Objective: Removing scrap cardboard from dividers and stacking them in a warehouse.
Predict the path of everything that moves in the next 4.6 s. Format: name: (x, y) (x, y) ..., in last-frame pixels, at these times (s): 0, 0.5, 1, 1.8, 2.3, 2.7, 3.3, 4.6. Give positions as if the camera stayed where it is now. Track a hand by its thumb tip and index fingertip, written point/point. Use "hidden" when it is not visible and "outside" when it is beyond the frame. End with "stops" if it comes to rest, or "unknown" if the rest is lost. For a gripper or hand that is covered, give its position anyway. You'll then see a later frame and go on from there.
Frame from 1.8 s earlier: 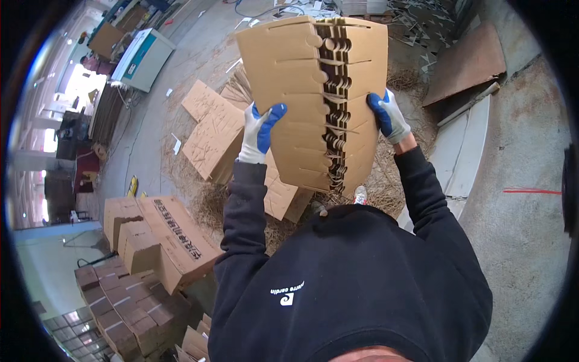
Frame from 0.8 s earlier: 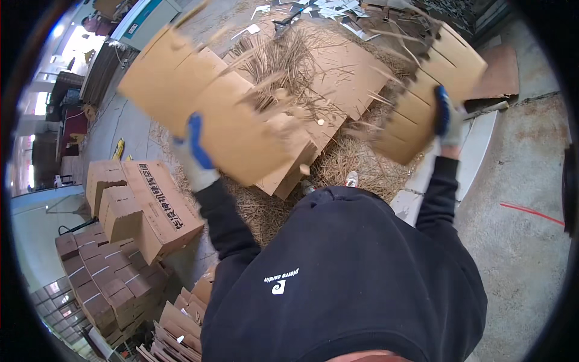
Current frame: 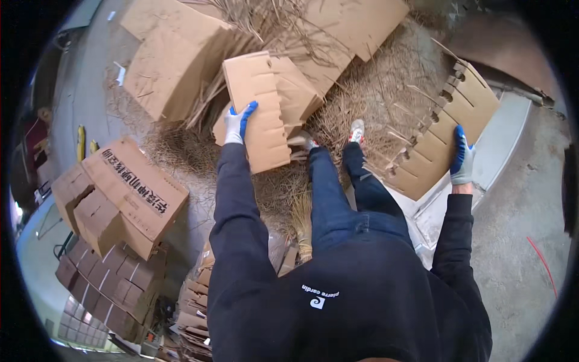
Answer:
bundle of slotted cardboard dividers: (443, 134) (423, 135) (484, 128) (521, 151) (518, 151) (518, 156) (517, 178) (515, 171)
bundle of slotted cardboard dividers: (259, 112) (270, 119) stops
left hand: (257, 102)/(246, 100) (264, 92)/(257, 90) (475, 141)/(467, 132) (524, 121)/(510, 96) (540, 151)/(529, 152) (539, 140)/(529, 130) (549, 170)/(542, 160) unknown
right hand: (458, 128)/(457, 122) (437, 127)/(432, 119) (495, 130)/(487, 110) (534, 160)/(532, 143) (519, 167)/(520, 152) (514, 175)/(517, 159) (518, 191)/(522, 174) (504, 194)/(517, 176)

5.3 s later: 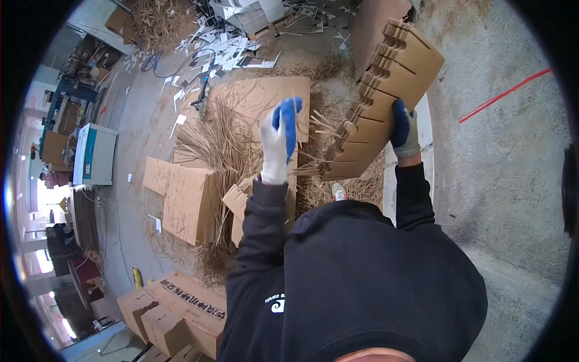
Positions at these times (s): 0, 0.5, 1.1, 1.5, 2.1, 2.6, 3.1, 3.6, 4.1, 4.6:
bundle of slotted cardboard dividers: (385, 104) (355, 106) (361, 105) (359, 109) (360, 111) (377, 105) (372, 105) (345, 111) (328, 98) (280, 142)
left hand: (290, 103)/(298, 100) (322, 143)/(314, 129) (317, 140)/(321, 137) (317, 144)/(315, 156) (267, 143)/(269, 150) (288, 169)/(297, 149) (304, 163)/(304, 165) (291, 175)/(288, 182) (260, 222)/(256, 230) (304, 315)/(303, 324)
right hand: (395, 102)/(388, 93) (362, 104)/(359, 96) (375, 101)/(369, 94) (379, 107)/(369, 102) (379, 105)/(374, 98) (407, 87)/(392, 74) (394, 85)/(377, 76) (357, 110)/(360, 97) (339, 82)/(332, 72) (276, 114)/(267, 118)

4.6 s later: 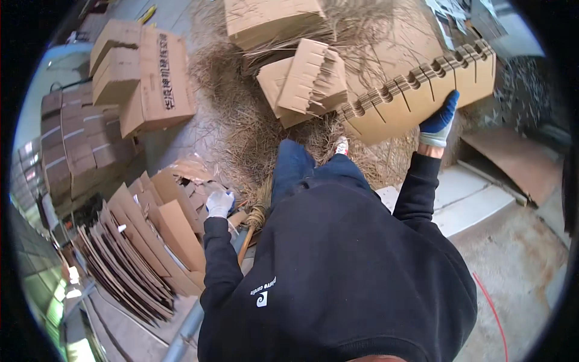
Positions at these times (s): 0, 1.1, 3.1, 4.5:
bundle of slotted cardboard dividers: (423, 98) (137, 117) (105, 77) (118, 69)
left hand: (234, 192)/(224, 196) (128, 140)/(126, 136) (90, 98)/(91, 96) (98, 83)/(102, 84)
right hand: (455, 92)/(443, 77) (117, 130)/(115, 114) (97, 63)/(100, 48) (110, 57)/(117, 58)

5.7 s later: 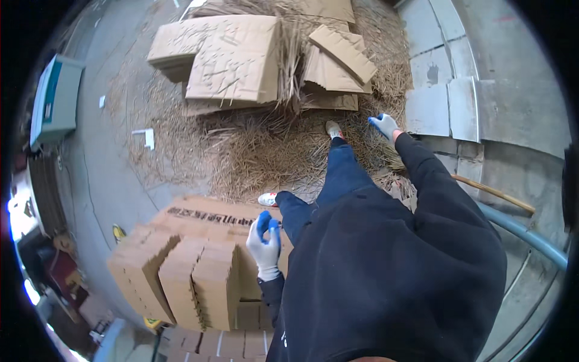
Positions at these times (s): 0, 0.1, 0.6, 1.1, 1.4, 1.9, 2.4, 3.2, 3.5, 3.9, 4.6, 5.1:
bundle of slotted cardboard dividers: (344, 53) (344, 53) (347, 50) (343, 53) (327, 51) (304, 51) (248, 124) (327, 94) (326, 83) (299, 111) (226, 200) (237, 183)
left hand: (269, 223)/(262, 215) (266, 212)/(260, 208) (337, 69)/(334, 76) (328, 61)/(330, 68) (318, 57)/(320, 61) (294, 70)/(296, 65) (284, 159)/(281, 134) (378, 130)/(358, 102) (396, 128)/(372, 94) (383, 163)/(355, 132) (318, 243)/(289, 205) (309, 227)/(299, 195)
right hand: (369, 118)/(376, 120) (377, 108)/(387, 108) (360, 74)/(369, 72) (358, 73)/(364, 74) (352, 78)/(356, 76) (374, 102)/(359, 77) (382, 142)/(373, 136) (447, 124)/(444, 120) (458, 105)/(445, 109) (462, 92)/(451, 90) (421, 177)/(422, 158) (422, 179)/(412, 168)

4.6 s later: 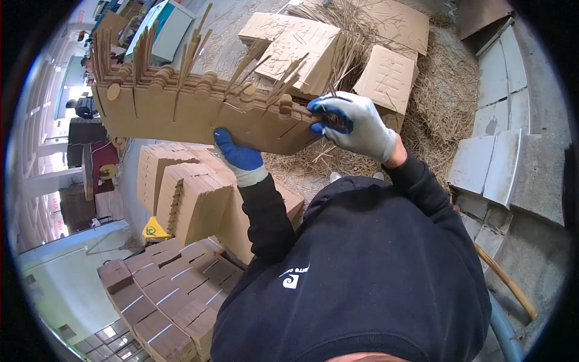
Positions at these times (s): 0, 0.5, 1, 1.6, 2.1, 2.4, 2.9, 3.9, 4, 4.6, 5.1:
bundle of slotted cardboard dividers: (206, 110) (218, 108) (216, 114) (217, 126) (214, 123) (233, 108) (246, 100) (269, 86) (269, 86) (254, 100) (260, 93)
left hand: (214, 132)/(218, 111) (225, 132)/(232, 115) (214, 131)/(222, 112) (207, 141)/(215, 115) (214, 141)/(222, 120) (236, 134)/(241, 115) (248, 128)/(248, 115) (278, 124)/(276, 113) (281, 122)/(279, 112) (257, 132)/(255, 121) (269, 133)/(267, 121)
right hand: (321, 129)/(317, 107) (328, 136)/(325, 126) (344, 121)/(345, 108) (332, 146)/(327, 126) (351, 128)/(349, 105) (323, 136)/(316, 112) (336, 129)/(333, 119) (347, 110)/(343, 107) (346, 107)/(345, 107) (396, 88)/(378, 88) (321, 129)/(315, 89)

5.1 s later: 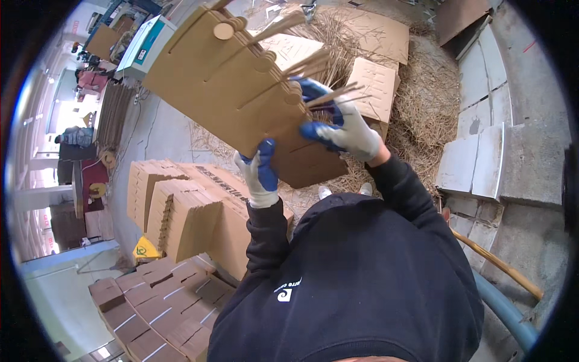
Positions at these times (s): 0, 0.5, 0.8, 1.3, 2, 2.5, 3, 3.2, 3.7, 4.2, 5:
bundle of slotted cardboard dividers: (249, 101) (263, 94) (236, 106) (259, 100) (268, 106) (259, 110) (270, 106) (273, 107) (274, 107) (240, 128) (268, 124)
left hand: (259, 139)/(256, 129) (272, 140)/(272, 133) (247, 135)/(251, 132) (266, 146)/(259, 134) (271, 144)/(267, 132) (263, 147)/(260, 134) (278, 151)/(275, 140) (282, 148)/(279, 140) (283, 152)/(276, 141) (255, 159)/(250, 152) (273, 165)/(269, 152)
right hand: (308, 131)/(302, 94) (337, 89)/(324, 91) (360, 92)/(349, 87) (311, 100)/(308, 90) (323, 102)/(318, 95) (313, 109)/(306, 83) (327, 83)/(319, 80) (336, 74)/(319, 79) (352, 75)/(330, 75) (340, 93)/(331, 78) (312, 102)/(309, 93)

